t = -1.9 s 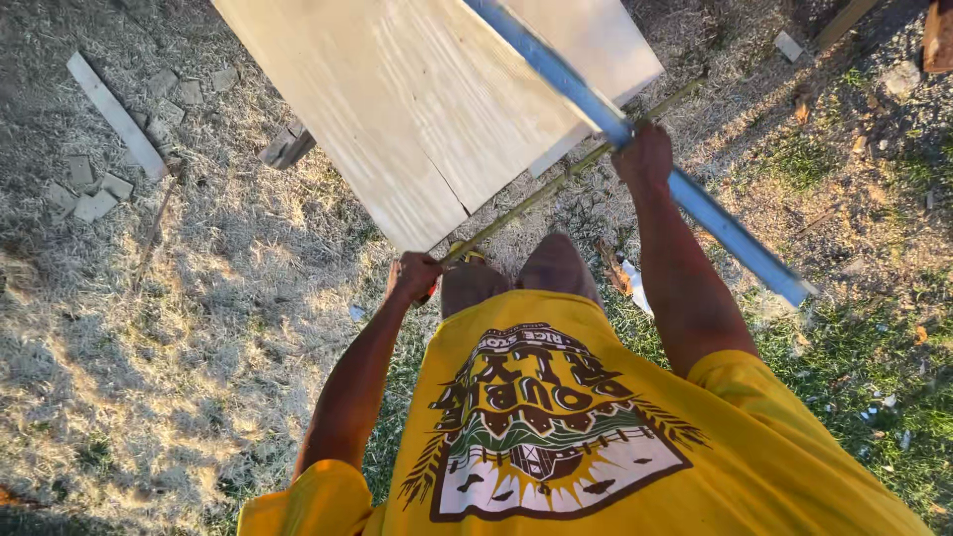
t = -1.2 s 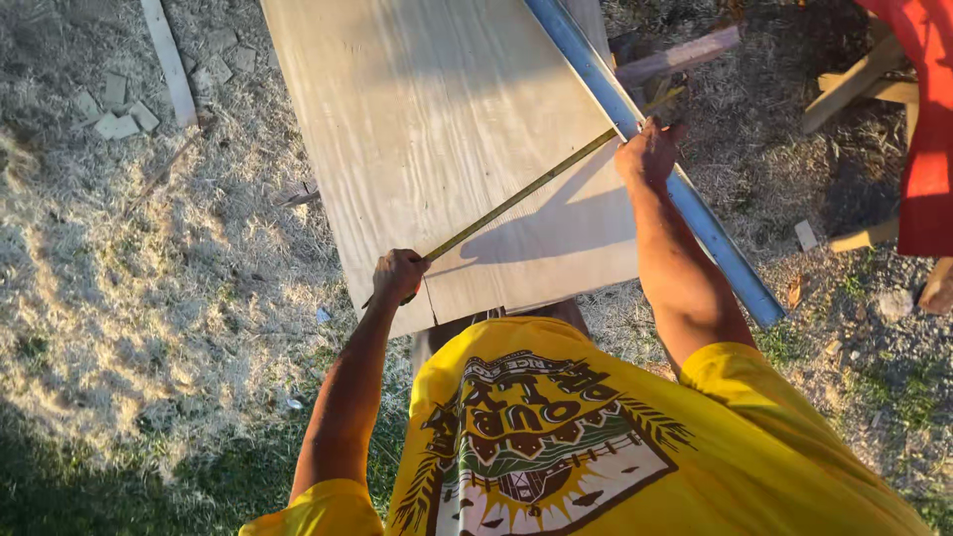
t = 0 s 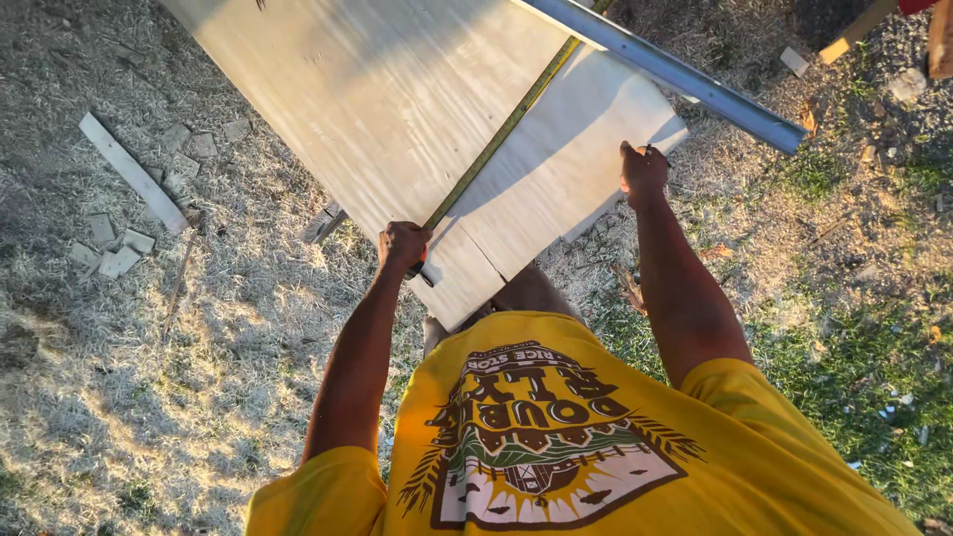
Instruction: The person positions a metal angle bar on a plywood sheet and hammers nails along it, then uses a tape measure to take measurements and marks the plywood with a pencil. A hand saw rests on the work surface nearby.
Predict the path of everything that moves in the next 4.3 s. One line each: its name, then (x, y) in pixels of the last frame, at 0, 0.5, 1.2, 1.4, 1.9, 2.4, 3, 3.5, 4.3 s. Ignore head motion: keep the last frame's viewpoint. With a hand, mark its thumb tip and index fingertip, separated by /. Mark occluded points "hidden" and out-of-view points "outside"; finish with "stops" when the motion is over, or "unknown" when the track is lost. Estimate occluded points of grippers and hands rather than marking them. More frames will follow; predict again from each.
blue metal angle bar: (640, 54) (630, 20) (708, 66) stops
tape measure with yellow blade: (418, 246) (436, 252) (424, 256) (412, 262) (400, 274) (405, 272) (416, 266) (407, 275) (405, 277)
yellow pencil: hidden hidden hidden hidden (563, 179) (486, 231) (442, 264) (440, 268) (438, 272)
left hand: (432, 231)/(424, 234) (453, 238)/(444, 244) (435, 257)/(427, 254) (426, 262)/(417, 258) (412, 268)/(406, 264) (416, 269)/(411, 267) (422, 260)/(412, 260) (417, 269)/(401, 271) (419, 269)/(404, 278)
right hand: (624, 137)/(626, 154) (658, 46)/(647, 54) (643, 11)/(630, 23) (643, 64)/(630, 59) (592, 155)/(555, 174) (475, 233)/(474, 228) (438, 270)/(439, 266) (436, 271)/(436, 267) (430, 273)/(435, 267)

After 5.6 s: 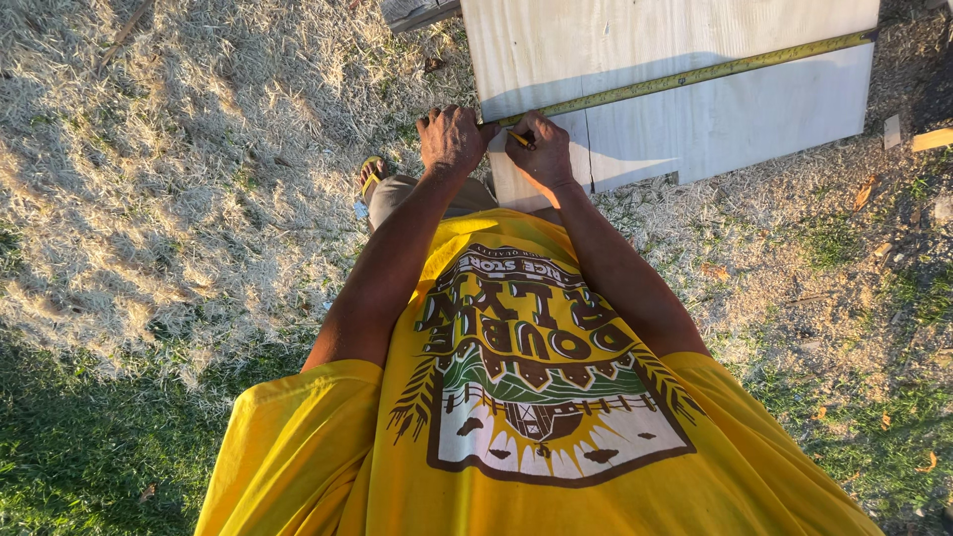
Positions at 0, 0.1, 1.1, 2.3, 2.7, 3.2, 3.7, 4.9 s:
tape measure with yellow blade: (478, 128) (479, 127) (479, 130) (466, 129) (465, 131) (481, 131) (473, 130) (471, 151)
yellow pencil: (521, 140) (523, 139) (577, 155) (555, 139) (554, 137) (549, 143) (563, 121) (581, 155)
left hand: (498, 128)/(472, 130) (498, 129)/(473, 130) (496, 133)/(472, 134) (486, 128)/(468, 132) (482, 130)/(465, 135) (497, 130)/(480, 134) (490, 130)/(472, 132) (495, 142)/(465, 159)
right hand: (509, 137)/(520, 134) (509, 137)/(520, 134) (567, 149)/(576, 149) (547, 135)/(557, 134) (548, 134)/(557, 133) (540, 138)/(548, 131) (553, 122)/(560, 111) (571, 151)/(581, 146)

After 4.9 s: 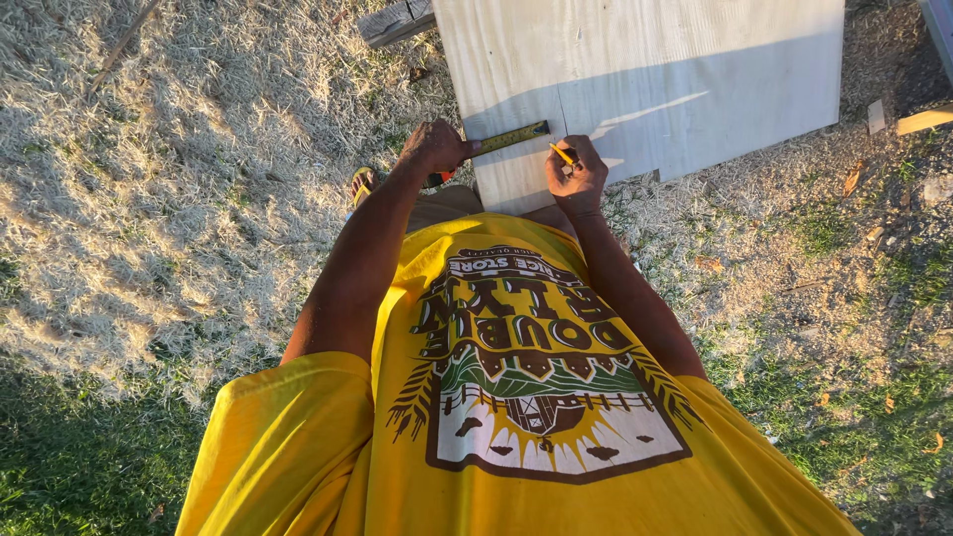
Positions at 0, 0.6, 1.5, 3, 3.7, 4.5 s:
left hand: (480, 147)/(452, 165) (481, 144)/(455, 161) (486, 146)/(465, 158) (474, 143)/(461, 137) stops
right hand: (553, 152)/(562, 146) (544, 141)/(551, 136) (551, 143)/(556, 134) (547, 144)/(548, 122) stops

